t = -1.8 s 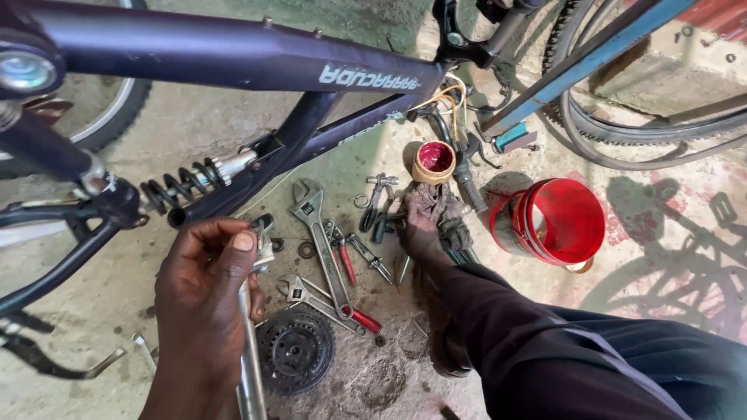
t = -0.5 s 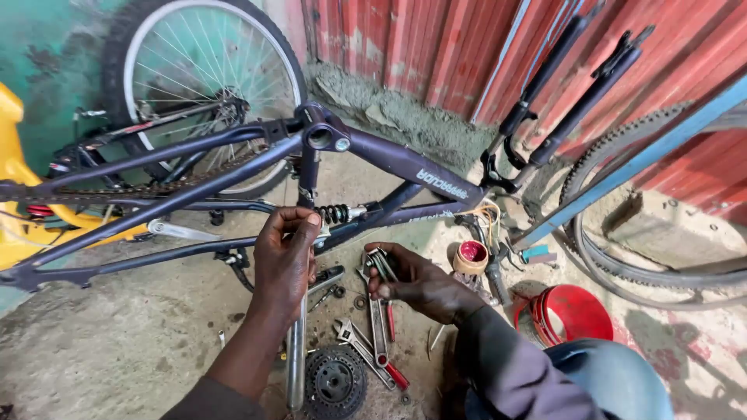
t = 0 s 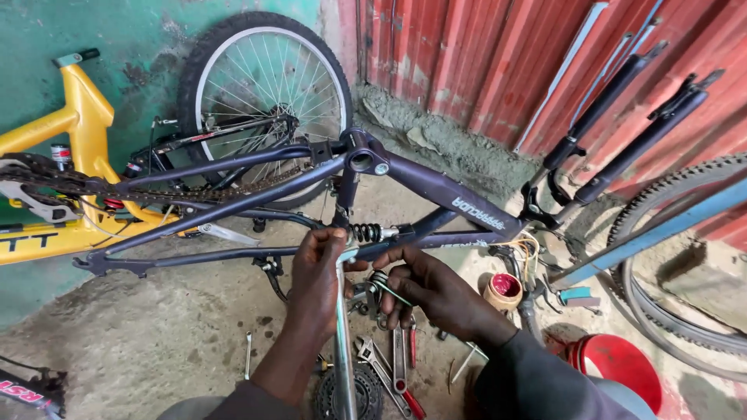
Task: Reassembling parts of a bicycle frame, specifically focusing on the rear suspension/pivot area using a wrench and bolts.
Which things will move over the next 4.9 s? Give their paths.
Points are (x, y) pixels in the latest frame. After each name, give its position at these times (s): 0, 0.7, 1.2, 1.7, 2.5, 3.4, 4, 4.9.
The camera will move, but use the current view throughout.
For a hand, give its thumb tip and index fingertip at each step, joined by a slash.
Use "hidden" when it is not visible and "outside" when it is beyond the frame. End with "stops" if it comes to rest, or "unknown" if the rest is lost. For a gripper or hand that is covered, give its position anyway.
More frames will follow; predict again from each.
silver seatpost with saddle clamp: (343, 336) (359, 349) (365, 354) (364, 340) (347, 327) (351, 326) (342, 326) (317, 331)
folding hex key multi-tool: (383, 286) (386, 283) (383, 283) (373, 292) (394, 303) (373, 295) (372, 301) (356, 317)
left hand: (340, 237)/(345, 240) (375, 263)/(372, 259) (364, 257)/(357, 256) (346, 245)/(347, 248) (324, 238)/(330, 239) (322, 240)/(327, 233) (313, 246)/(324, 231) (334, 263)/(338, 245)
right hand: (390, 281)/(375, 270) (388, 277)/(395, 250) (382, 284)/(392, 264) (357, 295)/(363, 279) (397, 258)/(369, 276) (368, 293)/(364, 305) (357, 305)/(373, 281) (349, 327)/(348, 305)

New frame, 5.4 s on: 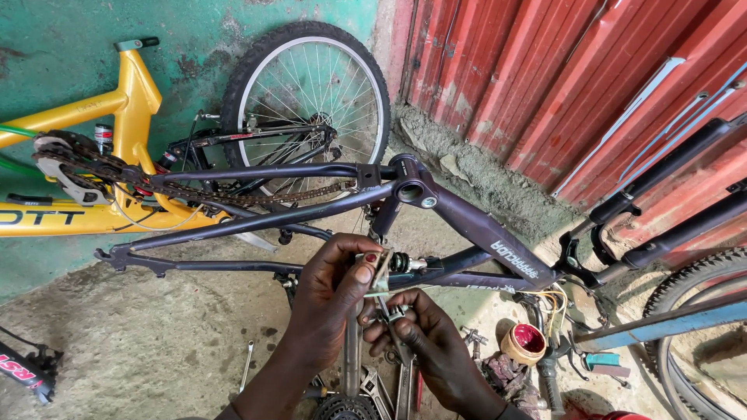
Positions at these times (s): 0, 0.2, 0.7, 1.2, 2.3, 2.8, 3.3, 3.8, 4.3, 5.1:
silver seatpost with saddle clamp: (353, 338) (354, 337) (362, 338) (367, 337) (367, 337) (364, 340) stops
folding hex key multi-tool: (394, 322) (395, 325) (418, 317) (393, 316) (395, 320) (388, 325) (392, 341) (385, 337) (386, 322) (394, 340)
left hand: (371, 272)/(377, 253) (368, 271)/(376, 253) (344, 251)/(353, 239) (330, 249)/(347, 237) (334, 253)/(353, 241) (341, 253)/(356, 243) (358, 259)/(370, 244) (360, 260)/(371, 248) (348, 253)/(363, 243) (350, 252)/(365, 244)
right hand: (400, 319)/(384, 305) (404, 312)/(382, 316) (394, 321)/(398, 318) (388, 330)/(378, 311) (399, 319)/(400, 297) (389, 336)/(392, 320) (398, 319)/(376, 321) (382, 347)/(375, 347) (388, 333)/(378, 334) (402, 321)/(380, 336)

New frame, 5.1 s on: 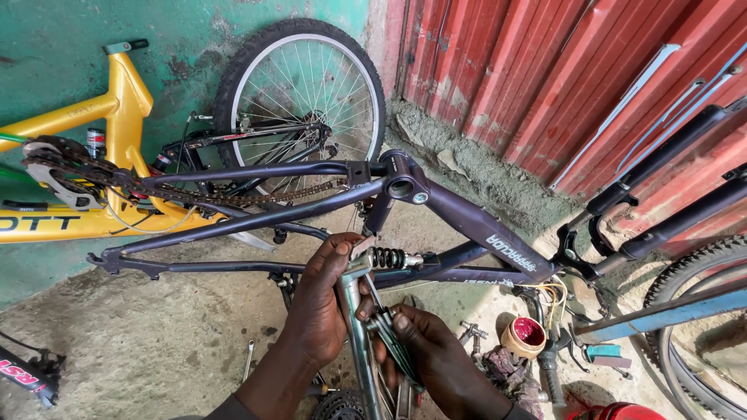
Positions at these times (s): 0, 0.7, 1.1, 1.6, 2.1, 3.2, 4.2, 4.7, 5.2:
silver seatpost with saddle clamp: (358, 338) (361, 324) (367, 332) (386, 297) (370, 273) (369, 323) (363, 327) (360, 328) (350, 329)
folding hex key multi-tool: (390, 335) (407, 317) (405, 314) (454, 282) (439, 274) (402, 309) (402, 298) (398, 304) (407, 318)
left hand: (343, 248)/(358, 240) (353, 254)/(359, 225) (381, 268)/(392, 257) (420, 312)/(396, 257) (396, 286)/(386, 248) (353, 241)/(364, 242) (374, 252)/(387, 233) (377, 258)/(385, 231) (380, 264)/(386, 233)
right hand: (397, 315)/(376, 331) (376, 341)/(377, 321) (383, 329)/(387, 327) (419, 304)/(419, 264) (442, 277)/(414, 278) (396, 301)/(384, 303) (408, 299)/(393, 289) (398, 310)/(399, 301) (422, 294)/(389, 294)

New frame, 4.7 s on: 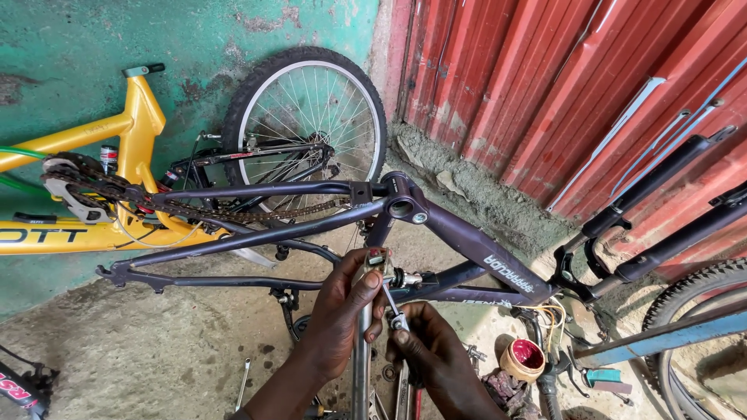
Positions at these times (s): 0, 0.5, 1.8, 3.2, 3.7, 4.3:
silver seatpost with saddle clamp: (362, 348) (352, 349) (362, 348) (359, 353) (352, 362) (354, 360)
folding hex key multi-tool: (399, 324) (408, 339) (397, 328) (400, 332) (394, 340) (393, 342)
left hand: (379, 278)/(388, 252) (382, 285)/(388, 254) (382, 277)/(378, 250) (380, 278)/(382, 258) (396, 300)/(393, 267) (391, 292)/(386, 262)
right hand: (399, 331)/(400, 321) (422, 315)/(390, 315) (385, 340)/(385, 319) (381, 342)/(384, 324) (377, 353)/(385, 327) (376, 356)/(393, 320)

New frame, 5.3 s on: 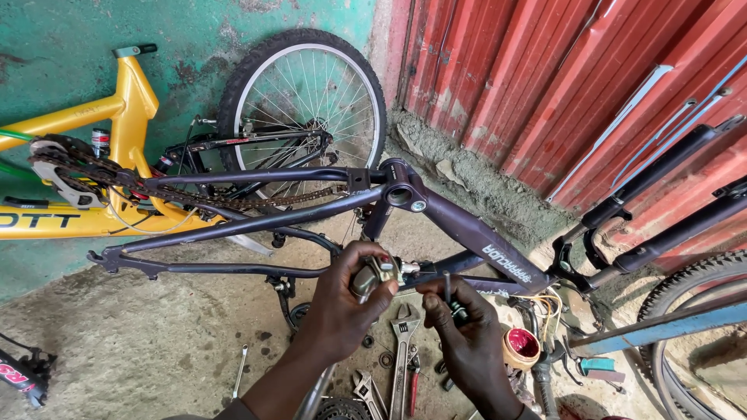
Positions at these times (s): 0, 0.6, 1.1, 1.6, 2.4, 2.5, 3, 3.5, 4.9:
silver seatpost with saddle clamp: (338, 344) (303, 344) (304, 346) (365, 347) (372, 342) (368, 342) (360, 345) (362, 341) (387, 347)
folding hex key multi-tool: (453, 309) (453, 315) (451, 318) (454, 307) (436, 311) (430, 309) (422, 309) (416, 320) (400, 306)
left hand: (394, 289)/(388, 262) (403, 316)/(401, 275) (403, 316)/(402, 278) (394, 288)/(392, 262) (372, 264)/(385, 264) (361, 255)/(376, 258) (353, 256)/(366, 253) (334, 247)/(350, 248) (377, 263)/(379, 256)
right hand: (424, 301)/(419, 298) (424, 304)/(413, 282) (421, 308)/(409, 288) (419, 305)/(424, 269) (407, 303)/(409, 276) (415, 299)/(407, 277) (410, 311)/(424, 277) (426, 302)/(409, 288) (399, 302)/(411, 281)

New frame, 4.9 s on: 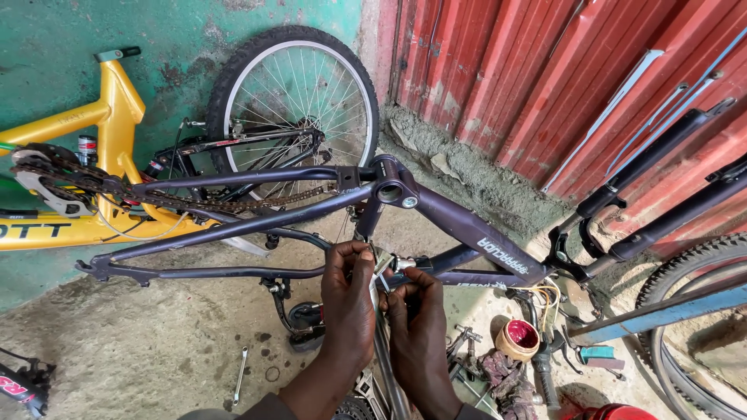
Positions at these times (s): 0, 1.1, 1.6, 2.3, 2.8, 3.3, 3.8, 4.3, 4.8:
silver seatpost with saddle clamp: (382, 342) (372, 333) (365, 329) (364, 328) (365, 328) (368, 329) (371, 331) (367, 331) (374, 337)
folding hex key multi-tool: (394, 300) (390, 304) (392, 324) (391, 326) (387, 318) (386, 313) (389, 304) (394, 328) (394, 309)
left hand: (369, 259)/(371, 251) (343, 248)/(351, 242) (329, 242)/(341, 239) (329, 243)/(340, 237) (334, 245)/(342, 238) (335, 246)/(342, 239) (337, 248)/(346, 239) (336, 248)/(343, 238) (347, 249)/(354, 243)
right hand: (393, 297)/(404, 275) (383, 319)/(402, 273) (400, 304)/(384, 298) (394, 306)/(387, 295) (395, 310)/(392, 291) (391, 312)/(394, 289) (381, 327)/(398, 283) (395, 312)/(389, 287) (384, 328)/(398, 283)

